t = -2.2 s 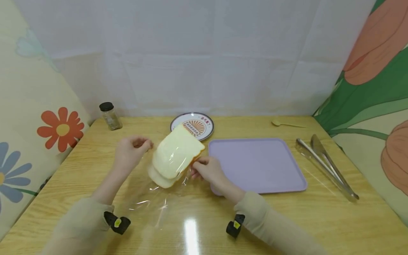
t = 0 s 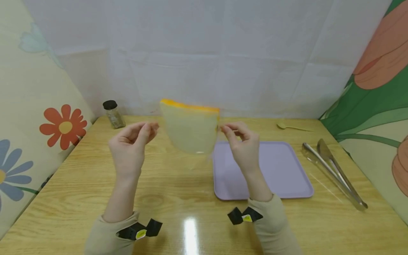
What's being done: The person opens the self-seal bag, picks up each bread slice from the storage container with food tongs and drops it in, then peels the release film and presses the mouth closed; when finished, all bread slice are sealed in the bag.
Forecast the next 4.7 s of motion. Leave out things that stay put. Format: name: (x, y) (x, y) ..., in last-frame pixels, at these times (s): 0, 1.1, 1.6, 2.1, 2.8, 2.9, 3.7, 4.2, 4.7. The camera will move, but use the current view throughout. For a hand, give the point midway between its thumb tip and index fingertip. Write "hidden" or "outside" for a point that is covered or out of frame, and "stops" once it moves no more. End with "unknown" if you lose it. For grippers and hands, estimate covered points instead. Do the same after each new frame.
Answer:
bread slice with orange crust: (191, 128) (190, 135) (187, 141) (186, 137) (186, 139) (186, 139) (187, 141) (187, 142) (182, 141)
left hand: (143, 124) (147, 126) (148, 130) (142, 126) (142, 126) (145, 126) (145, 129) (146, 129) (136, 124)
right hand: (208, 128) (211, 130) (209, 133) (209, 131) (202, 136) (202, 135) (208, 132) stops

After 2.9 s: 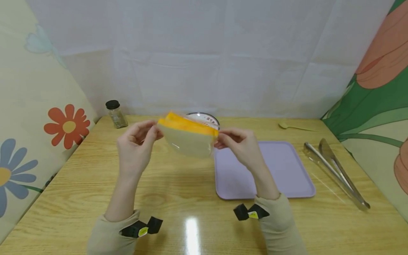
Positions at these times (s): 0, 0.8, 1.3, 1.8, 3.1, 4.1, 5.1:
clear self-seal plastic bag: (188, 145) (190, 147) (190, 148) (186, 148) (170, 151) (168, 150) (176, 148)
bread slice with orange crust: (188, 139) (189, 141) (189, 142) (184, 140) (168, 144) (166, 143) (177, 143)
bread slice with orange crust: (191, 124) (190, 122) (190, 121) (186, 118) (173, 123) (170, 120) (179, 121)
left hand: (147, 126) (148, 129) (149, 128) (139, 123) (123, 123) (118, 122) (132, 122)
right hand: (204, 135) (210, 132) (210, 131) (209, 131) (195, 160) (184, 152) (194, 139)

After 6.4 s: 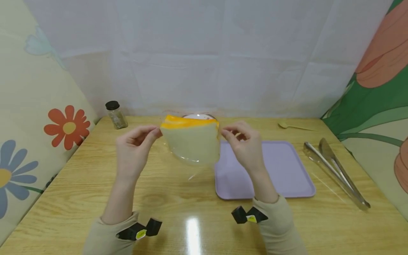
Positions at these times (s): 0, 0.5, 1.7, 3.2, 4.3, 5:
clear self-seal plastic bag: (191, 149) (192, 149) (185, 156) (196, 151) (201, 159) (198, 154)
bread slice with orange crust: (193, 142) (194, 141) (186, 147) (198, 145) (203, 154) (199, 149)
bread slice with orange crust: (190, 123) (187, 120) (179, 121) (200, 129) (204, 134) (187, 125)
left hand: (148, 129) (143, 127) (136, 128) (168, 140) (165, 140) (155, 126)
right hand: (208, 132) (213, 129) (207, 132) (207, 131) (205, 129) (216, 125)

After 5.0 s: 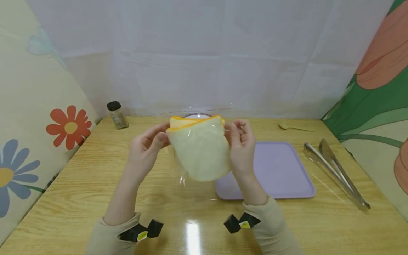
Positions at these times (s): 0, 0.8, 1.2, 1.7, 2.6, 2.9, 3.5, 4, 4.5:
clear self-seal plastic bag: (199, 154) (182, 150) (190, 145) (208, 135) (216, 140) (221, 149) (206, 142) (192, 145) (192, 147)
bread slice with orange crust: (200, 149) (182, 151) (190, 147) (208, 136) (225, 144) (231, 150) (207, 145) (192, 149) (192, 152)
bread slice with orange crust: (188, 125) (179, 128) (182, 123) (201, 109) (212, 139) (217, 147) (197, 122) (188, 127) (189, 129)
thin release film strip: hidden hidden hidden (212, 96) hidden hidden (210, 107) hidden hidden
left hand: (157, 126) (135, 126) (144, 126) (162, 143) (170, 160) (181, 156) (166, 138) (150, 129) (147, 127)
right hand: (216, 125) (203, 131) (213, 128) (230, 122) (234, 124) (232, 124) (229, 124) (215, 128) (212, 129)

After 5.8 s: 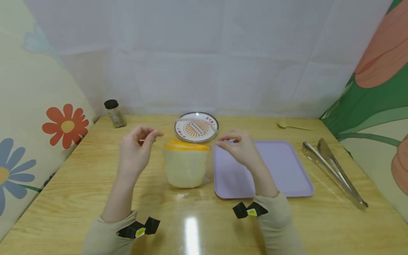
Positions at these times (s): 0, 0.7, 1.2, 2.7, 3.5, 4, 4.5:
bread slice with orange crust: (186, 167) (184, 167) (183, 169) (182, 172) (182, 172) (179, 171) (178, 171)
bread slice with orange crust: (186, 147) (184, 147) (183, 149) (181, 153) (181, 153) (180, 151) (178, 151)
thin release film strip: (190, 120) (186, 128) (181, 126) (184, 129) (184, 127) (225, 120) (221, 158)
right hand: (203, 141) (208, 139) (198, 133) (145, 140) (147, 135) (232, 106) (235, 144)

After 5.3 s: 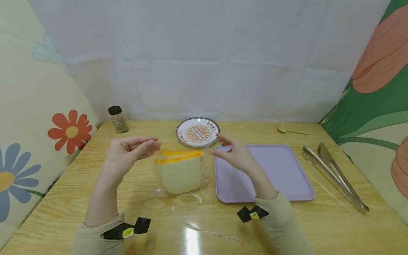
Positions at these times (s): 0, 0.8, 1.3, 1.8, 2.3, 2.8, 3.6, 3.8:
left hand: (145, 142) (139, 147) (141, 149) (140, 151) (142, 149) (146, 143) stops

